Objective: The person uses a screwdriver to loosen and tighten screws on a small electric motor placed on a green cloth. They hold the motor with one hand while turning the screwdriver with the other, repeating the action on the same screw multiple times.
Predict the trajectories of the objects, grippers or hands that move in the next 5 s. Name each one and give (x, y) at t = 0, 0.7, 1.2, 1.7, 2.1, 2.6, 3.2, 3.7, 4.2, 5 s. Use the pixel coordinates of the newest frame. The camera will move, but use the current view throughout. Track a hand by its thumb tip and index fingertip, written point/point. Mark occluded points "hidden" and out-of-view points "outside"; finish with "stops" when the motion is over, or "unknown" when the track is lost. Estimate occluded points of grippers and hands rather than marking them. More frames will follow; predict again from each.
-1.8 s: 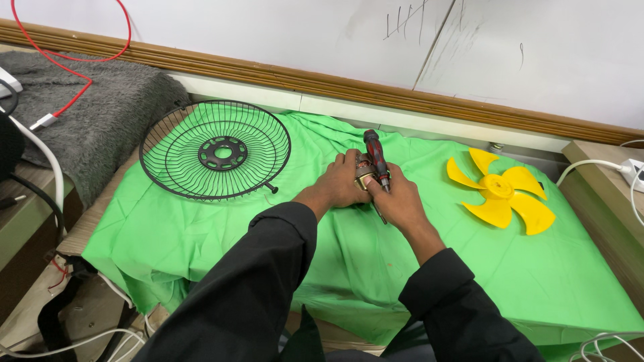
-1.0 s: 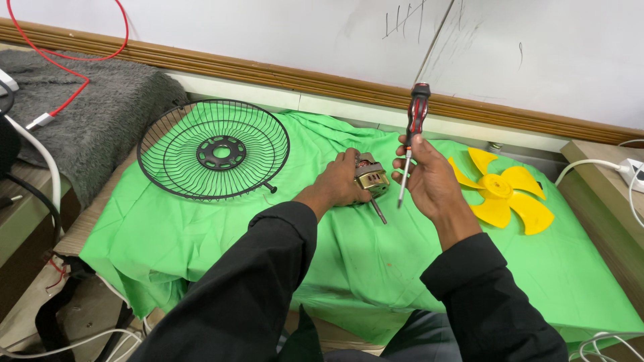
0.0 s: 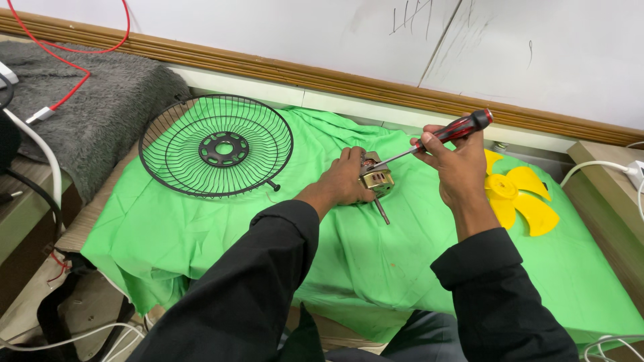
red and black screwdriver: (435, 140) (429, 130) (429, 126) (428, 127) (426, 125) (424, 125) (429, 127) (424, 124) (423, 126) (418, 120)
left hand: (371, 201)/(362, 153) (369, 204)/(364, 154) (371, 201)/(377, 155) (370, 202)/(372, 157) (370, 203)/(372, 155) (364, 207)/(371, 153) (364, 208)/(372, 154) (366, 209)/(371, 156) (367, 215)/(374, 160) (362, 200)/(367, 153)
right hand: (426, 137)/(453, 119) (424, 122)/(484, 91) (436, 109)/(464, 86) (431, 108)/(463, 89) (438, 111)/(461, 78) (430, 116)/(460, 78) (438, 110)/(463, 87) (433, 114)/(460, 81) (435, 115)/(462, 78) (429, 114)/(459, 79)

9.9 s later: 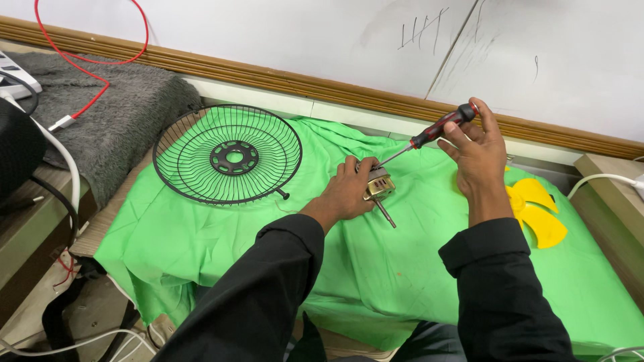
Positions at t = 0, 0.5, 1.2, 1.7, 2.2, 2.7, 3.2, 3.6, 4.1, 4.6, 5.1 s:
right hand: (448, 126)/(473, 99) (446, 134)/(470, 105) (456, 129)/(470, 97) (455, 130)/(470, 97) (454, 124)/(468, 94) (439, 141)/(465, 87) (447, 134)/(455, 81) (430, 128)/(455, 82) (440, 121)/(460, 86) (436, 132)/(465, 93) (443, 127)/(463, 91)

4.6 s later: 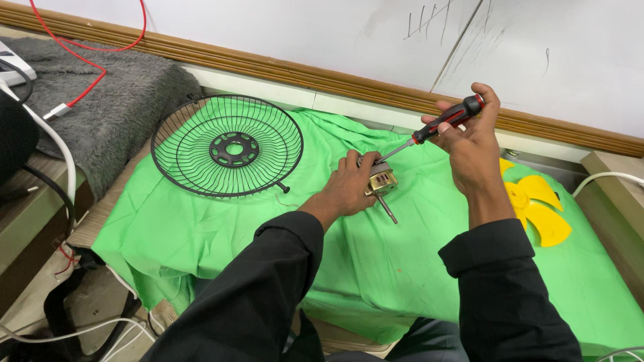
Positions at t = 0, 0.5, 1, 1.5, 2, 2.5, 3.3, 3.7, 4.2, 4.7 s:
right hand: (442, 128)/(473, 88) (449, 123)/(471, 85) (453, 119)/(474, 89) (447, 124)/(472, 90) (448, 120)/(476, 90) (452, 119)/(478, 98) (443, 124)/(472, 94) (456, 131)/(479, 103) (446, 128)/(473, 104) (445, 122)/(467, 111)

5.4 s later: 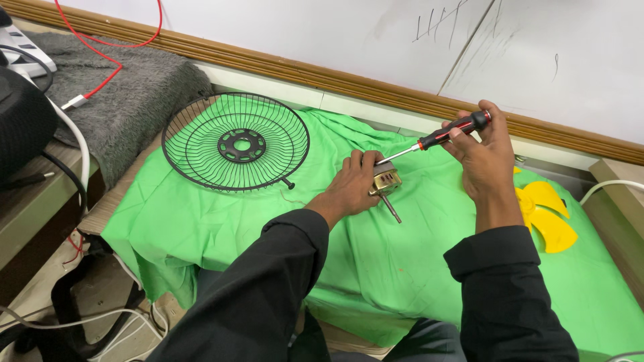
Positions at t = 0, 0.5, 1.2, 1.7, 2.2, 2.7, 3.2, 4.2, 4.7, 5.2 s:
right hand: (455, 135)/(480, 106) (454, 116)/(479, 105) (462, 129)/(485, 100) (452, 128)/(478, 103) (460, 131)/(491, 103) (447, 125)/(476, 97) (456, 127)/(482, 109) (451, 132)/(474, 99) (450, 127)/(477, 104) (448, 127)/(477, 104)

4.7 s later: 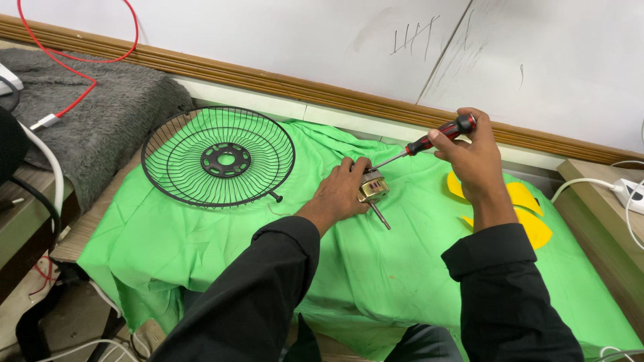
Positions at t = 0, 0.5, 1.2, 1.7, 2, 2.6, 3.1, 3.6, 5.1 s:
right hand: (434, 135)/(458, 112) (433, 134)/(458, 112) (446, 135)/(464, 110) (444, 143)/(461, 115) (438, 141)/(458, 111) (445, 141)/(461, 105) stops

